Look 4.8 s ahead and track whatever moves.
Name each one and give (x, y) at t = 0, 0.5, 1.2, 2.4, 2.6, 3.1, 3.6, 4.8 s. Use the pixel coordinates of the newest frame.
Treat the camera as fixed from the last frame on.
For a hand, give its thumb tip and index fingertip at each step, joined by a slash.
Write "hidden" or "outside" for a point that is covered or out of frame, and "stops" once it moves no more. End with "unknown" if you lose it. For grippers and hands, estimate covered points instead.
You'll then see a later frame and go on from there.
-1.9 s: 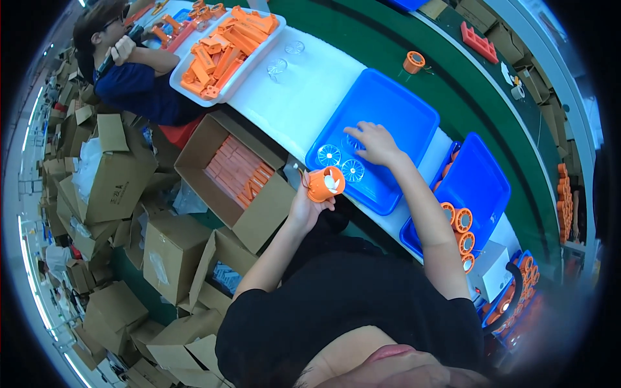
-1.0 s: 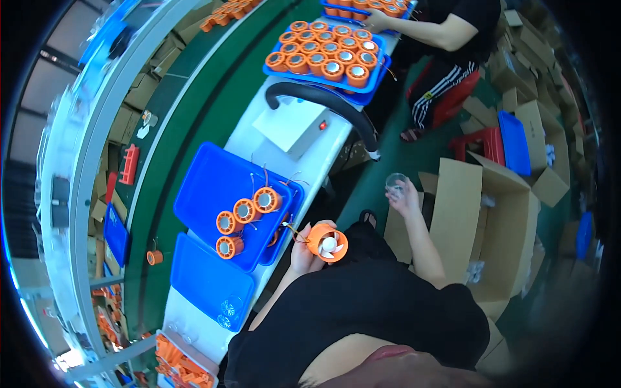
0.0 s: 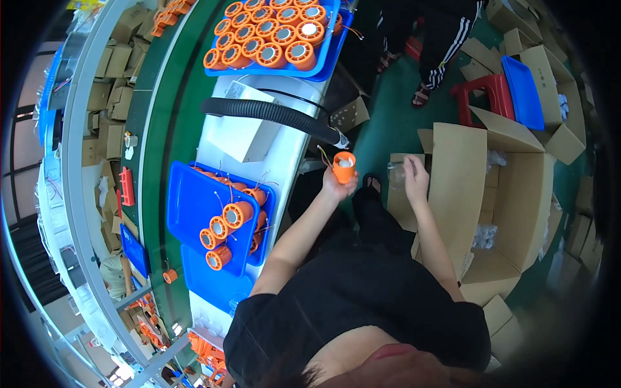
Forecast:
orange fan housing with wires: (343, 166) (364, 169) (310, 232) (261, 277) (250, 273) (264, 261) (264, 269) (242, 286)
clear plastic fan cover: (398, 174) (417, 194) (338, 254) (282, 270) (263, 272) (267, 260) (267, 268) (243, 285)
left hand: (333, 159)/(350, 161) (354, 150)/(360, 156) (321, 226)/(307, 210) (281, 273)/(255, 257) (267, 262)/(251, 243) (246, 250)/(270, 227) (252, 280)/(263, 232) (277, 292)/(239, 257)
right hand: (406, 161)/(406, 158) (430, 181)/(423, 180) (356, 255)/(354, 227) (296, 253)/(287, 233) (288, 272)/(271, 245) (296, 264)/(281, 230) (300, 270)/(282, 236) (265, 301)/(231, 261)

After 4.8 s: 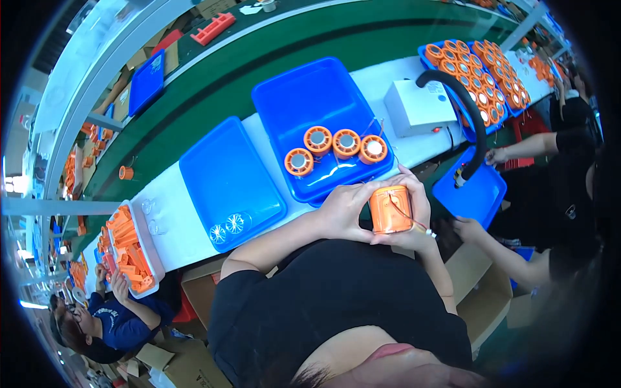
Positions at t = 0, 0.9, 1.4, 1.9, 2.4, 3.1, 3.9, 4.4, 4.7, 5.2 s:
orange fan housing with wires: (391, 210) (219, 92) (151, 139) stops
clear plastic fan cover: (394, 210) (223, 94) (140, 146) stops
orange fan housing with wires: (317, 141) (317, 141) (328, 122) (218, 197) (214, 242) (350, 178) (401, 196) (418, 194) (423, 201) (429, 208)
clear plastic fan cover: (236, 224) (236, 224) (236, 224) (234, 213) (233, 201) (431, 203) (428, 194) (454, 230) (459, 243) (469, 232)
left hand: (378, 241)/(387, 182) (225, 89)/(206, 85) (270, 123)/(261, 106) (200, 213)/(214, 189) (195, 254)/(205, 232) (329, 151)/(356, 152) (396, 174)/(411, 186) (415, 183)/(424, 192) (423, 188)/(426, 197) (428, 192)/(431, 202)
right hand: (370, 242)/(394, 179) (337, 150)/(328, 122) (345, 108)/(321, 114) (256, 188)/(256, 184) (238, 207)/(233, 192) (451, 200)/(434, 186) (437, 194)/(425, 191) (462, 225)/(457, 224) (469, 240)/(462, 237) (469, 235)/(473, 225)

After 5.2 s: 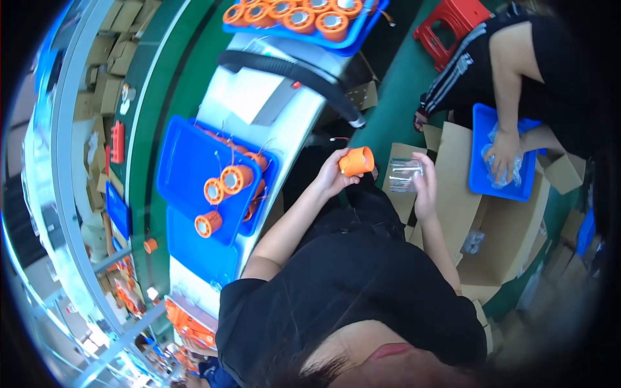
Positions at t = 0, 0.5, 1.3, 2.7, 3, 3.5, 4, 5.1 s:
orange fan housing with wires: (357, 162) (323, 175) (274, 221) (276, 228) (273, 236) (277, 244) (263, 228) (158, 193)
clear plastic fan cover: (405, 176) (315, 207) (258, 242) (257, 248) (254, 255) (258, 259) (249, 239) (156, 196)
left hand: (345, 148)/(358, 153) (302, 181)/(305, 173) (255, 249)/(240, 230) (221, 260)/(236, 236) (219, 279)/(229, 243) (215, 277)/(224, 239) (248, 270)/(215, 242) (159, 200)/(144, 205)
right hand: (409, 178)/(413, 158) (315, 220)/(310, 207) (261, 229)/(261, 217) (260, 267)/(251, 231) (260, 271)/(246, 237) (256, 287)/(232, 250) (237, 276)/(216, 239) (219, 177)/(213, 160)

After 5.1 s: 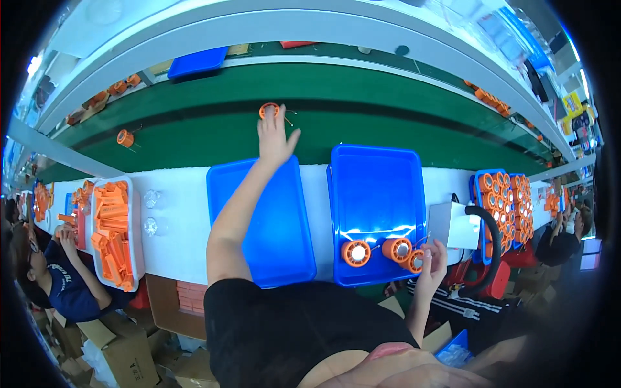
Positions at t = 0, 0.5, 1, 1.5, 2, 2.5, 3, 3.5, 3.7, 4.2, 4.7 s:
orange fan housing with wires: (269, 112) (145, 188) stops
clear plastic fan cover: (269, 113) (145, 191) stops
clear plastic packaging bag: hidden hidden outside (368, 387) (371, 381) outside (351, 351) (278, 248) (276, 231) (277, 227) (276, 237)
left hand: (295, 134)/(282, 112) (393, 310)/(393, 316) (379, 355)/(384, 348) (359, 326)/(354, 321) (368, 338)/(363, 333) (395, 365)/(388, 365) (333, 297)/(351, 302) (235, 217)/(245, 216) (223, 203)/(229, 203) (270, 226)/(262, 212) (250, 214)/(250, 211)
right hand: (426, 252)/(434, 238) (406, 308)/(403, 305) outside/(385, 386) (369, 371)/(366, 372) (372, 370)/(368, 372) outside (362, 353)/(363, 338) (308, 240)/(308, 227) (309, 224)/(307, 214) (302, 220)/(300, 210) (290, 224)/(288, 214)

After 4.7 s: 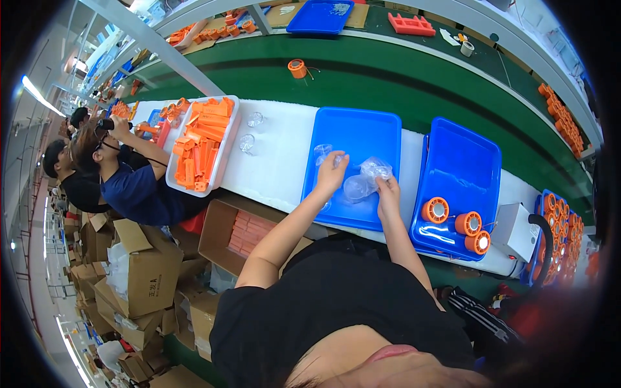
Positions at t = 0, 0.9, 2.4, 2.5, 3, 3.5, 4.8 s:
clear plastic packaging bag: (365, 180) (367, 172) (350, 155) (357, 155) (357, 195) (356, 288) hidden
clear plastic fan cover: hidden hidden hidden hidden (364, 202) (352, 179) (352, 179)
left hand: (345, 156)/(344, 155) (355, 143)/(356, 141) (365, 148)/(355, 156) (367, 155)/(360, 161) (341, 193)/(340, 180) (367, 269)/(375, 268) (359, 290)/(354, 287)
right hand: (377, 177)/(377, 168) (386, 167)/(383, 165) (390, 172)/(399, 160) (380, 177)/(394, 158) (366, 206)/(362, 195) (360, 292)/(367, 275) (399, 320)/(397, 328)

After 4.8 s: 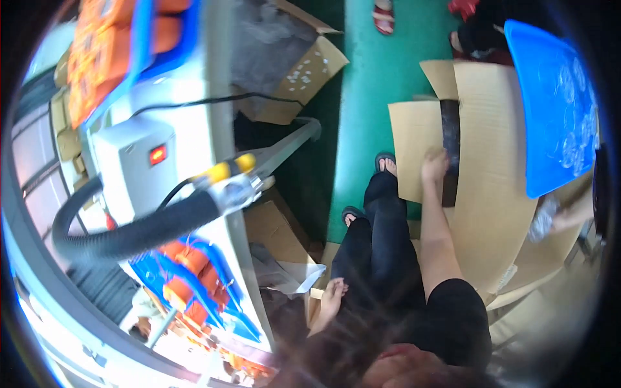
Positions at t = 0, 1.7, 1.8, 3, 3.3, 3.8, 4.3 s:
orange fan housing with wires: hidden (225, 347) (225, 345) (274, 322) (288, 307) (291, 305) (304, 234)
clear plastic fan cover: (222, 321) (222, 321) (222, 321) (312, 294) (358, 153) (314, 130) (335, 165)
left hand: (342, 282)/(344, 279) (224, 360)/(215, 344) (225, 357)/(218, 342) (258, 313)/(267, 314) (268, 304)/(282, 302) (270, 301)/(288, 298) (280, 233)/(295, 225)
right hand: (433, 156)/(449, 154) (225, 358)/(217, 335) (229, 357)/(217, 338) (313, 289)/(295, 276) (377, 129)/(344, 146) (329, 106)/(311, 131) (329, 157)/(346, 132)

